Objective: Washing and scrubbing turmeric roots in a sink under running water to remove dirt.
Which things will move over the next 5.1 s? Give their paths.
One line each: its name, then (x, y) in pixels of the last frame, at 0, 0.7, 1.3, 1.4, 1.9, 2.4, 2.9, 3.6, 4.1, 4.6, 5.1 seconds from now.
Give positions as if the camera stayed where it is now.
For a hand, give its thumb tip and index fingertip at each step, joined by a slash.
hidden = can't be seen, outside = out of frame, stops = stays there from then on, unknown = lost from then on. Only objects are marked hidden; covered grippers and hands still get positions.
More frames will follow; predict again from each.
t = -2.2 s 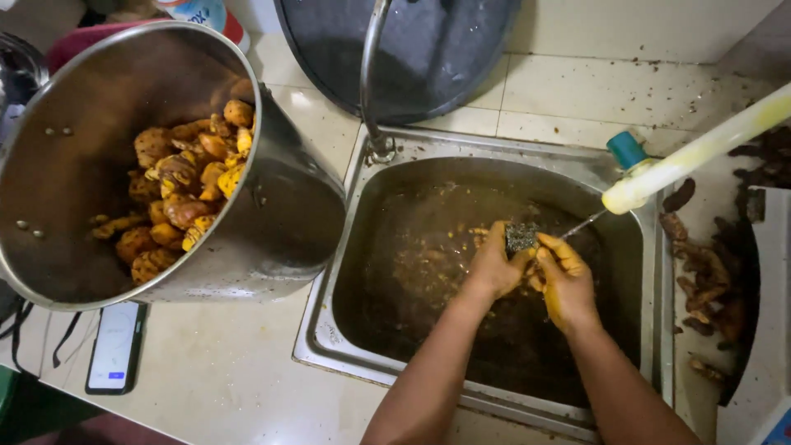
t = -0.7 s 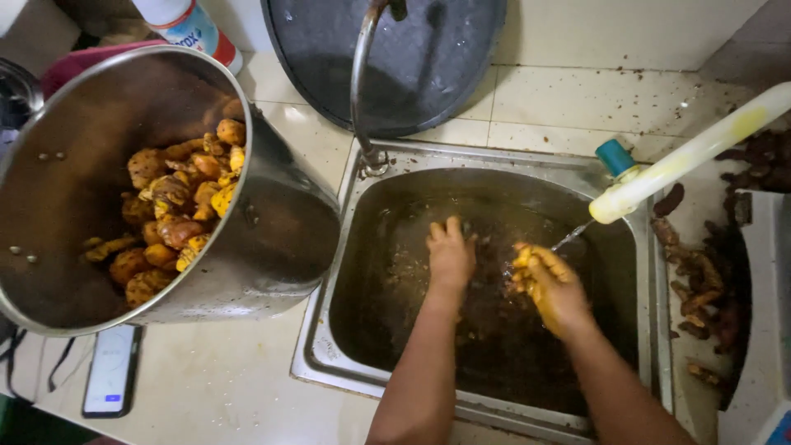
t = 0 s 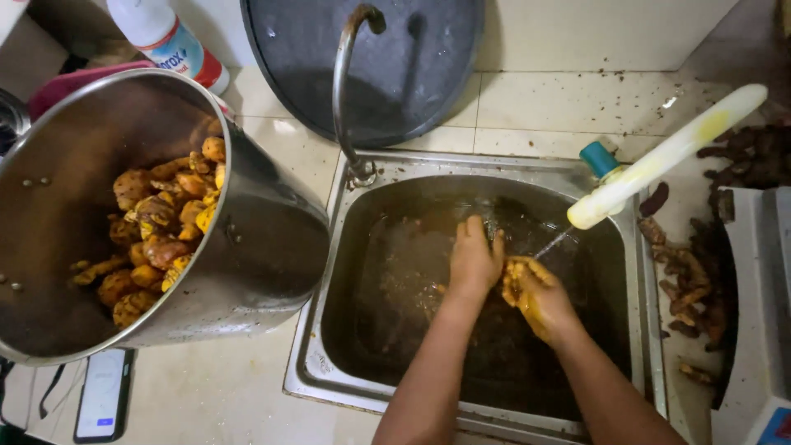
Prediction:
steel wool scrubber: hidden (480, 244) (506, 251) (513, 261) (507, 258) (522, 264) (498, 259) (515, 258) (529, 257) (508, 245) (515, 247)
small bunch of turmeric roots: (513, 279) (527, 265) (528, 273) hidden hidden hidden (513, 275) (532, 257) hidden hidden hidden
left hand: (502, 237)/(483, 229) (500, 250)/(478, 233) (520, 253)/(500, 242) (516, 244)/(496, 240) (515, 250)/(496, 238) (515, 251)/(512, 256) (495, 237)/(494, 246) (467, 276)/(457, 250) (536, 268)/(535, 247) (521, 257)/(510, 233) (522, 253)/(522, 238)
right hand: (516, 268)/(511, 258) (533, 253)/(529, 248) (529, 257)/(525, 248) (518, 263)/(522, 252) (523, 256)/(515, 245) (530, 258)/(533, 245) (508, 274)/(511, 260) (542, 252)/(534, 233) (538, 259)/(537, 248) (524, 258)/(527, 247) (527, 256)/(528, 249)

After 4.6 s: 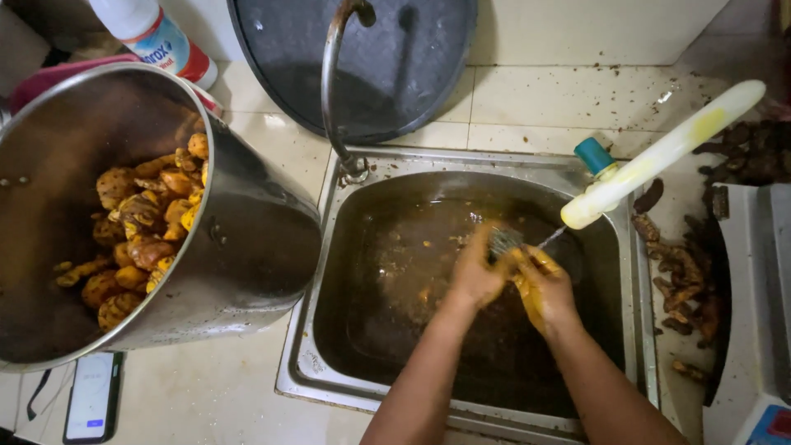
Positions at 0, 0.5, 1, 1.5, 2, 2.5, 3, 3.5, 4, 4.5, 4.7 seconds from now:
steel wool scrubber: (502, 242) (509, 244) (493, 241) (493, 240) (499, 239) (515, 244) (533, 249) (507, 230) (517, 247) (485, 235) (507, 247)
small bunch of turmeric roots: hidden hidden (508, 265) (512, 265) (522, 265) (518, 256) (521, 262) (523, 268) (529, 263) (521, 260) (523, 269)
left hand: (514, 254)/(504, 230) (516, 250)/(516, 235) (502, 244)/(499, 233) (499, 240)/(499, 228) (510, 249)/(495, 227) (457, 262)/(448, 241) (535, 266)/(526, 240) (508, 251)/(496, 227) (519, 259)/(514, 241) (491, 237)/(487, 230) (513, 250)/(506, 242)
right hand: (517, 255)/(521, 244) (521, 253)/(522, 246) (511, 262)/(514, 252) (518, 263)/(517, 251) (531, 254)/(526, 244) (533, 247)/(524, 235) (535, 254)/(525, 249) (519, 256)/(518, 245) stops

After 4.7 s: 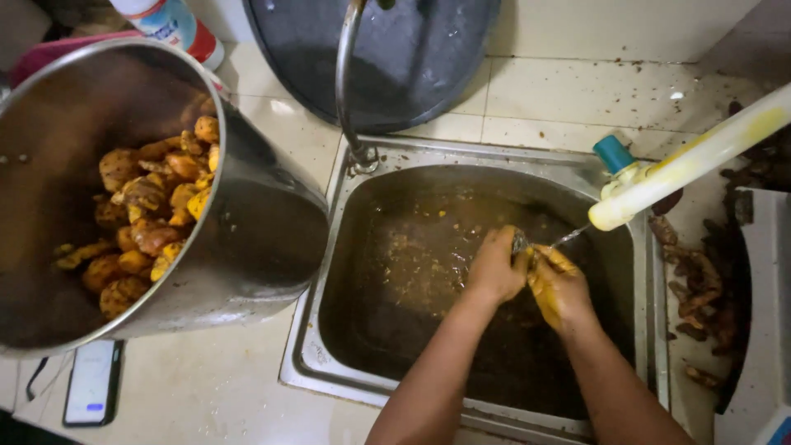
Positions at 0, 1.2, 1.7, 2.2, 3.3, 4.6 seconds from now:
steel wool scrubber: (519, 244) (495, 238) (489, 241) (481, 244) hidden hidden
small bunch of turmeric roots: (534, 266) (527, 256) (526, 250) (532, 266) hidden hidden
left hand: (525, 247)/(518, 238) (498, 232)/(495, 219) (481, 245)/(471, 225) (495, 245)/(493, 238) (436, 281)/(432, 280) (473, 236)/(494, 241)
right hand: (535, 251)/(536, 240) (533, 247)/(529, 237) (523, 256)/(536, 226) (532, 263)/(534, 256) (523, 265)/(521, 280) (526, 247)/(514, 228)

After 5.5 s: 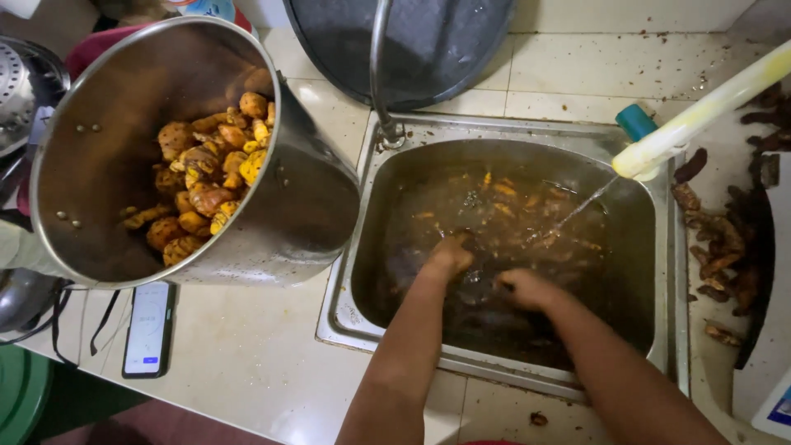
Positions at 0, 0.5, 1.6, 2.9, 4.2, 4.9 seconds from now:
handful of thin turmeric roots: (501, 240) (497, 240) hidden (493, 258) (521, 246) (528, 229)
left hand: (471, 258)/(471, 243) (474, 227)/(466, 224) (476, 260)/(469, 258) (487, 239)/(484, 233) (546, 227)/(541, 221) (456, 216)/(445, 201)
right hand: (498, 298)/(494, 289) (527, 234)/(518, 230) (486, 249)/(501, 269) (512, 248)/(502, 241) (506, 246)/(509, 236) (537, 211)/(518, 223)

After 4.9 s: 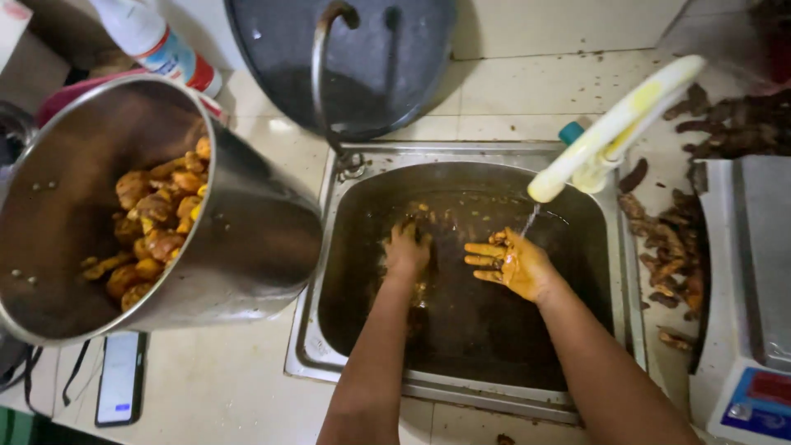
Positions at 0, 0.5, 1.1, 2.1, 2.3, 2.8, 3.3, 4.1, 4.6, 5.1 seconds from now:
steel wool scrubber: hidden hidden (492, 238) (472, 237) (461, 237) (438, 237) (460, 232) (455, 226) (452, 249) (457, 229)
handful of thin turmeric roots: (501, 244) (497, 246) hidden (491, 264) (481, 280) (484, 261) (485, 263) (485, 263) (502, 248) (483, 257)
left hand: (432, 235)/(421, 221) (434, 250)/(427, 230) (494, 244)/(481, 216) (477, 237)/(463, 227) (477, 230)/(465, 228) (444, 251)/(430, 237) (465, 228)/(457, 211) (465, 231)/(452, 217) (458, 261)/(439, 232) (467, 229)/(453, 231)
right hand: (507, 226)/(490, 238) (506, 230)/(486, 244) (504, 234)/(496, 251) (491, 242)/(483, 245) (475, 257)/(465, 247) (486, 250)/(478, 244) (484, 249)/(480, 243) (484, 251)/(474, 247) (504, 233)/(496, 233) (487, 249)/(475, 242)

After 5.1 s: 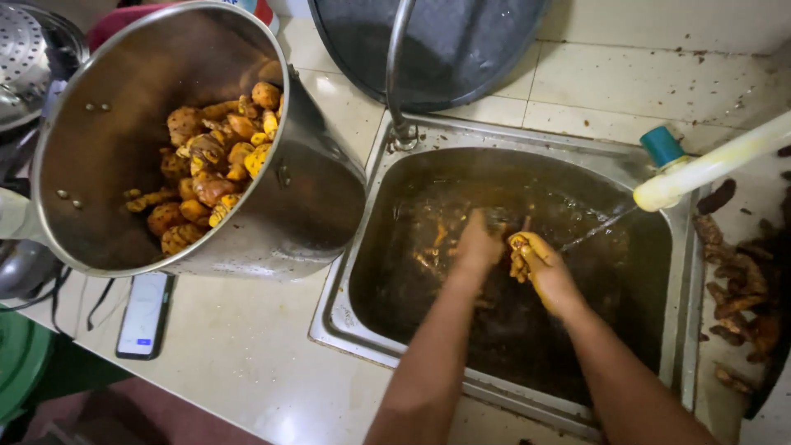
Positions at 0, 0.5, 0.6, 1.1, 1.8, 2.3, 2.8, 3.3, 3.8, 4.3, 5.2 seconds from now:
steel wool scrubber: (496, 222) (494, 231) (480, 235) (514, 235) (511, 231) (505, 224) (510, 228) stops
left hand: (507, 224)/(491, 224) (497, 243)/(482, 225) (481, 256)/(468, 225) (529, 244)/(508, 230) (530, 235)/(507, 219) (517, 231)/(494, 211) (495, 267)/(487, 235) (527, 241)/(509, 226) (523, 235)/(508, 220) (520, 240)/(513, 219) (529, 244)/(517, 224)
right hand: (525, 248)/(513, 239) (534, 245)/(523, 237) (536, 247)/(526, 238) (529, 255)/(524, 244) (527, 253)/(525, 236) (530, 247)/(529, 237) (538, 268)/(541, 264) (527, 254)/(533, 240) stops

